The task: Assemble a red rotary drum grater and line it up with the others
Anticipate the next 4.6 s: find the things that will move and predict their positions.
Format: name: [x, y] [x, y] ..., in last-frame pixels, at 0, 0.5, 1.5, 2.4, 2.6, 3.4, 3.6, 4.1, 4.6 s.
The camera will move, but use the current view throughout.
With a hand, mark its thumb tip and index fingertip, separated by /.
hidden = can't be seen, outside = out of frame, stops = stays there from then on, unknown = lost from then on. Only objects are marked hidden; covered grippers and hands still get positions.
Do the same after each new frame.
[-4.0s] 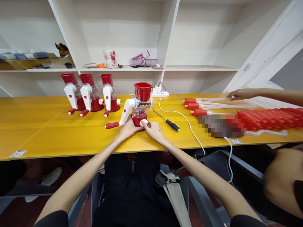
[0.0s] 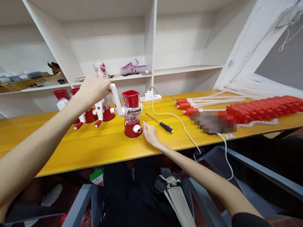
left hand: [108, 90]/[107, 90] [103, 96]/[100, 94] [120, 138]/[117, 140] [120, 139]/[118, 141] [120, 139]/[118, 141] [118, 138]/[116, 140] [117, 130]/[112, 132] [106, 88]/[103, 87] [102, 119]/[98, 120]
right hand: [143, 123]/[142, 132] [142, 123]/[141, 131] [133, 129]/[139, 132] [133, 130]/[138, 132] [133, 130]/[138, 132] [139, 125]/[142, 124] [142, 124]/[142, 125] stops

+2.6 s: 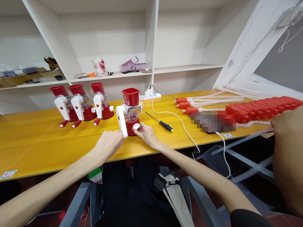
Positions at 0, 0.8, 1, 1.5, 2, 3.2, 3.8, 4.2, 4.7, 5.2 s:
left hand: [120, 138]/[118, 139] [118, 137]/[115, 138] [116, 129]/[111, 131] [106, 85]/[102, 84] [101, 117]/[98, 118] [133, 145]/[130, 132] [137, 132]/[129, 120] [137, 133]/[129, 120] [135, 137]/[126, 124] [115, 137]/[110, 136]
right hand: [133, 129]/[138, 130] [139, 124]/[142, 123] [142, 122]/[142, 124] [142, 123]/[142, 125] [141, 123]/[141, 126] [134, 128]/[138, 127] [135, 126]/[138, 129] [137, 122]/[139, 134] [142, 121]/[140, 130] [134, 130]/[138, 128]

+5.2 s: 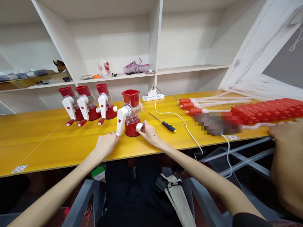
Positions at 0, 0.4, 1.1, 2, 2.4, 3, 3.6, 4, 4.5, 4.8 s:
left hand: [118, 136]/[114, 135] [120, 139]/[117, 141] [125, 103]/[119, 107] unknown
right hand: [137, 130]/[141, 128] [144, 122]/[146, 122] [148, 122]/[147, 124] [147, 122]/[146, 125] [147, 122]/[146, 126] [146, 122]/[144, 127] stops

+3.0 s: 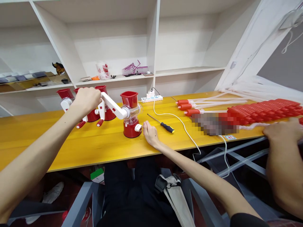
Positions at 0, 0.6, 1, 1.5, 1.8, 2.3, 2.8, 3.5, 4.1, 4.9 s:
left hand: [99, 100]/[95, 101] [127, 138]/[130, 141] [127, 105]/[122, 108] [120, 95]/[111, 98] [110, 92]/[103, 95] [119, 136]/[117, 132] [116, 133]/[116, 135] [134, 133]/[128, 120] [135, 134]/[129, 119] [136, 134]/[130, 121]
right hand: [144, 123]/[143, 128] [143, 123]/[142, 128] [143, 124]/[142, 127] [143, 124]/[142, 127] [143, 124]/[142, 128] [137, 126]/[141, 128] [134, 129]/[140, 132] [134, 130]/[140, 129] [135, 130]/[139, 130] [136, 127]/[141, 130]

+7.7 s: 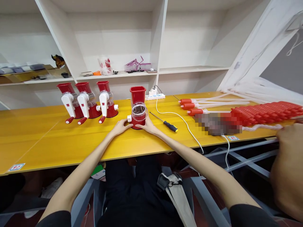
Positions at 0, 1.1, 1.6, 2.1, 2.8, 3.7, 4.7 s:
red and white rotary drum grater: [138, 109] [138, 106] [140, 104] [140, 103] [137, 102] [127, 99] [124, 98]
left hand: [134, 125]/[133, 120] [133, 121]/[131, 116] [128, 117]/[129, 113] [127, 110]/[125, 110] [133, 113]/[131, 112] [133, 114]/[126, 106] [128, 120]/[123, 116]
right hand: [135, 125]/[141, 110] [137, 119]/[141, 109] [139, 113]/[143, 106] [137, 112]/[141, 105] [135, 115]/[142, 104] [135, 117]/[140, 108] [128, 115]/[131, 104]

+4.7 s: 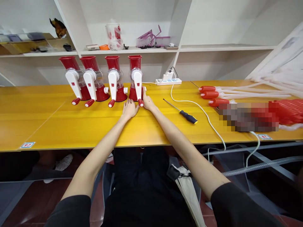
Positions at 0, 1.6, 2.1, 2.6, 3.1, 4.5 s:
right hand: [139, 100]/[143, 87] [141, 99]/[145, 87] [142, 99]/[145, 87] [140, 100]/[142, 89] [140, 100]/[142, 89] [143, 112]/[144, 117]

